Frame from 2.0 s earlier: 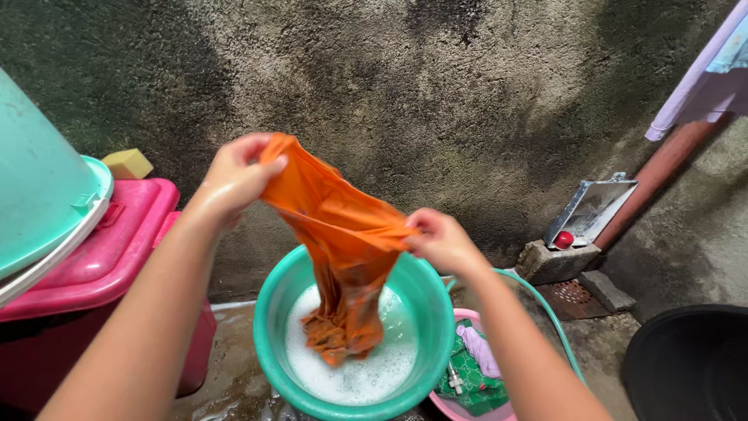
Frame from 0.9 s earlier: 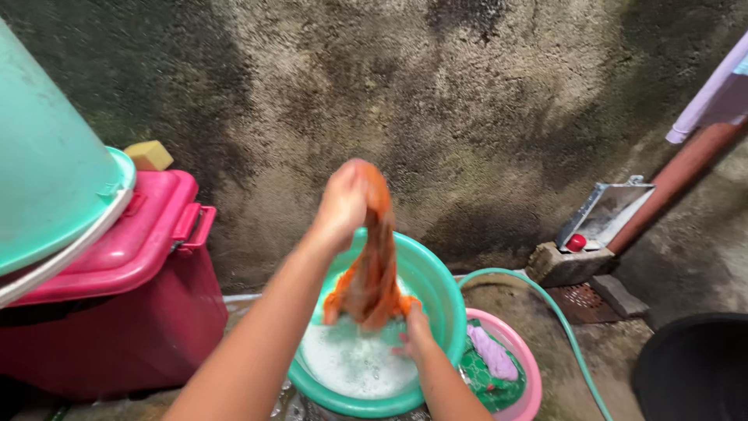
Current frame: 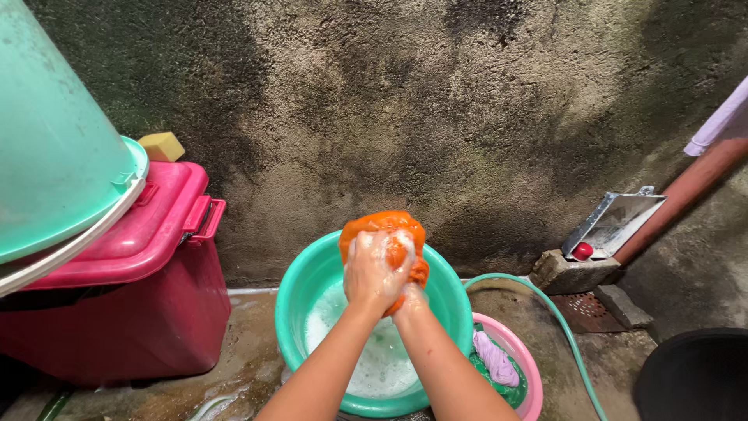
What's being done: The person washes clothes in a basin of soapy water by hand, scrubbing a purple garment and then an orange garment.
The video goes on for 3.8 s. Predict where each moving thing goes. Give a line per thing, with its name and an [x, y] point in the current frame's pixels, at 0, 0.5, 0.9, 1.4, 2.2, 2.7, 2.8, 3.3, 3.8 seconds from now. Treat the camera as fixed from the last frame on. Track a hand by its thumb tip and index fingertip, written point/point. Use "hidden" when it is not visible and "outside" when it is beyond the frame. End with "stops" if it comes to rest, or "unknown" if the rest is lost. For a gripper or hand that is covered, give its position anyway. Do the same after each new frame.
orange garment: [385, 248] [368, 305] [363, 312] [366, 307] [363, 321] [355, 314] [354, 316] [363, 319] [367, 326]
left hand: [411, 253]/[391, 238] [321, 236]/[311, 247] [367, 246]/[366, 257] [342, 259]/[331, 248] [362, 288]/[340, 261] [342, 266]/[332, 244] [342, 267]/[326, 251] [299, 260]/[318, 265] [361, 300]/[375, 300]
right hand: [404, 247]/[379, 242] [413, 287]/[411, 288] [354, 327]/[370, 287] [404, 284]/[394, 286] [388, 322]/[399, 297] [374, 341]/[371, 313] [379, 331]/[368, 317] [410, 325]/[415, 308] [366, 265]/[372, 281]

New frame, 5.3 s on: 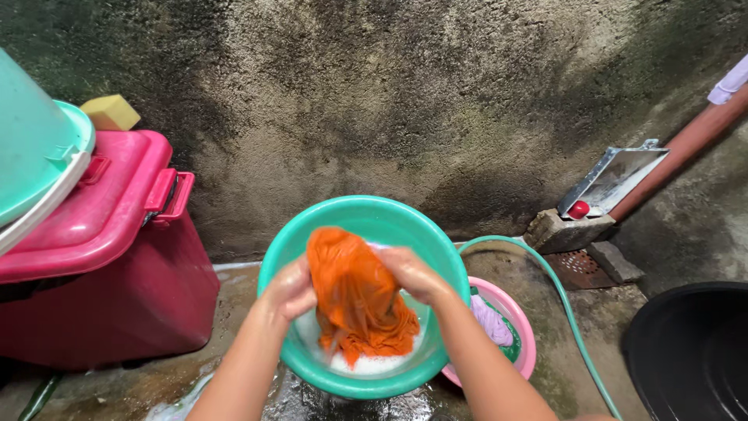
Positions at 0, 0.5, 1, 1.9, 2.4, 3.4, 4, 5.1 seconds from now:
orange garment: [358, 295] [373, 304] [372, 309] [374, 301] [365, 294] [369, 299] [364, 274] [382, 306]
left hand: [326, 255]/[344, 241] [346, 251]/[369, 256] [368, 262]/[387, 269] [367, 262]/[382, 264] [347, 259]/[362, 260] [358, 267]/[370, 266] [315, 226]/[345, 228] [358, 268]/[375, 266]
right hand: [378, 252]/[373, 267] [339, 254]/[342, 263] [371, 231]/[382, 237] [364, 214]/[375, 235] [382, 246]/[374, 254] [406, 241]/[408, 241] [434, 249]/[419, 241] [351, 260]/[355, 267]

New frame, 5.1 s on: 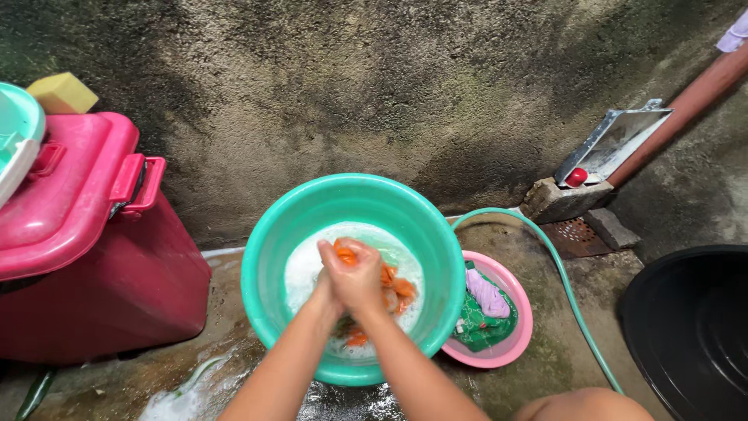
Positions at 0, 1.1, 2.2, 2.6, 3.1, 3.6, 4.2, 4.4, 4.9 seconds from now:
orange garment: [369, 288] [376, 290] [354, 255] [352, 282] [352, 280] [358, 280] [343, 264] [348, 269] [365, 291]
left hand: [343, 248]/[361, 245] [363, 255]/[383, 255] [300, 219]/[333, 222] [352, 250]/[361, 251] [322, 257]/[332, 257] [332, 250]/[348, 247] [318, 217]/[354, 223] [299, 220]/[331, 229] [371, 259]/[387, 259]
right hand: [334, 242]/[338, 249] [371, 209]/[376, 231] [442, 205]/[426, 213] [363, 240]/[350, 242] [391, 228]/[383, 229] [345, 236]/[344, 249] [374, 251]/[365, 242] [419, 239]/[398, 239] [359, 216]/[382, 224]

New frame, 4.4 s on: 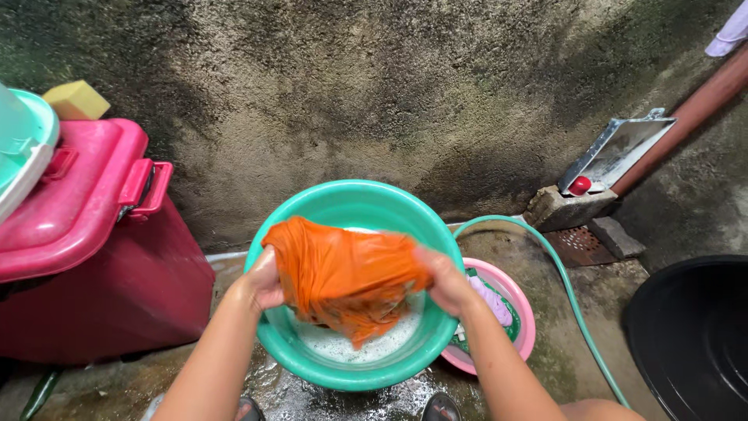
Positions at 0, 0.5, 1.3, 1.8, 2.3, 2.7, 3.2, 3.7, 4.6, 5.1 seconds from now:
orange garment: [348, 276] [365, 298] [365, 309] [360, 292] [368, 309] [366, 306] [357, 290] [345, 268] [351, 285] [349, 287]
left hand: [301, 229]/[332, 237] [371, 266]/[387, 267] [358, 264]/[379, 266] [327, 254]/[346, 273] [354, 266]/[378, 265] [372, 315]/[382, 325] [313, 255]/[339, 262] [318, 227]/[345, 224] [320, 250]/[349, 254] [339, 236]/[365, 241]
right hand: [417, 246]/[397, 246] [359, 225]/[381, 232] [355, 234]/[365, 254] [368, 247]/[360, 250] [356, 228]/[359, 248] [351, 204]/[351, 196] [390, 247]/[389, 255] [386, 299]/[381, 284] [398, 209]/[386, 215] [387, 251]/[380, 247]

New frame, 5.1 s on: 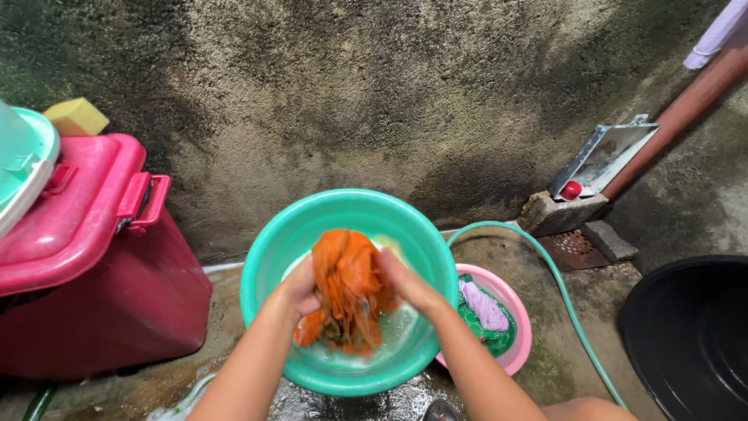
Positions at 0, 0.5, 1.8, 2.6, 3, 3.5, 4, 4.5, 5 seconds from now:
orange garment: [346, 290] [342, 318] [369, 309] [369, 311] [363, 303] [349, 287] [345, 298] [343, 305] [366, 295]
left hand: [336, 239]/[362, 244] [351, 264]/[365, 269] [374, 282]/[386, 287] [363, 269]/[383, 277] [346, 272]/[365, 271] [276, 225]/[321, 221] [318, 255]/[334, 246] [356, 268]/[370, 271] [347, 270]/[369, 265]
right hand: [384, 254]/[377, 250] [325, 267]/[337, 283] [368, 233]/[389, 235] [361, 238]/[370, 252] [385, 223]/[394, 226] [389, 273]/[386, 272] [377, 300]/[376, 293] [348, 250]/[345, 266] [402, 222]/[389, 224]

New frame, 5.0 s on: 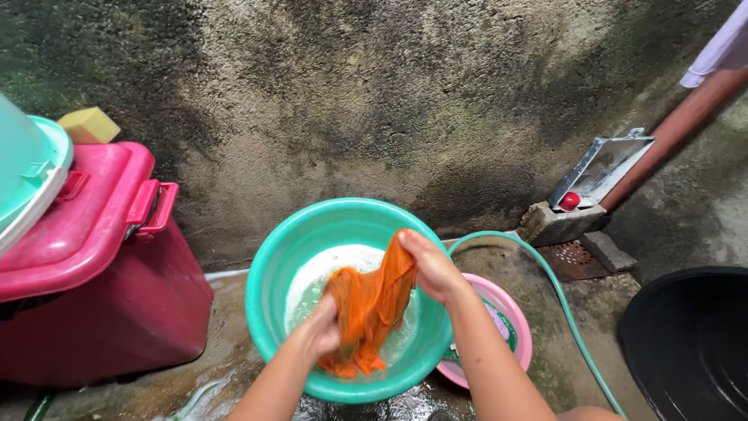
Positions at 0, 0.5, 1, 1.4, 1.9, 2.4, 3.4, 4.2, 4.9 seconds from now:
orange garment: [366, 306] [338, 305] [345, 315] [354, 307] [365, 311] [378, 313] [333, 286] [355, 303] [344, 309]
left hand: [347, 281]/[369, 276] [298, 258]/[320, 256] [358, 276]/[372, 279] [368, 272]/[383, 274] [321, 273]/[331, 288] [381, 295]/[400, 304] [296, 236]/[338, 237] [327, 276]/[355, 279] [319, 261]/[314, 266]
right hand: [402, 233]/[389, 236] [387, 311]/[388, 282] [341, 262]/[341, 274] [364, 223]/[383, 230] [412, 247]/[403, 240] [373, 219]/[389, 241] [372, 321]/[360, 287] [367, 254]/[365, 250] [362, 277]/[384, 248]

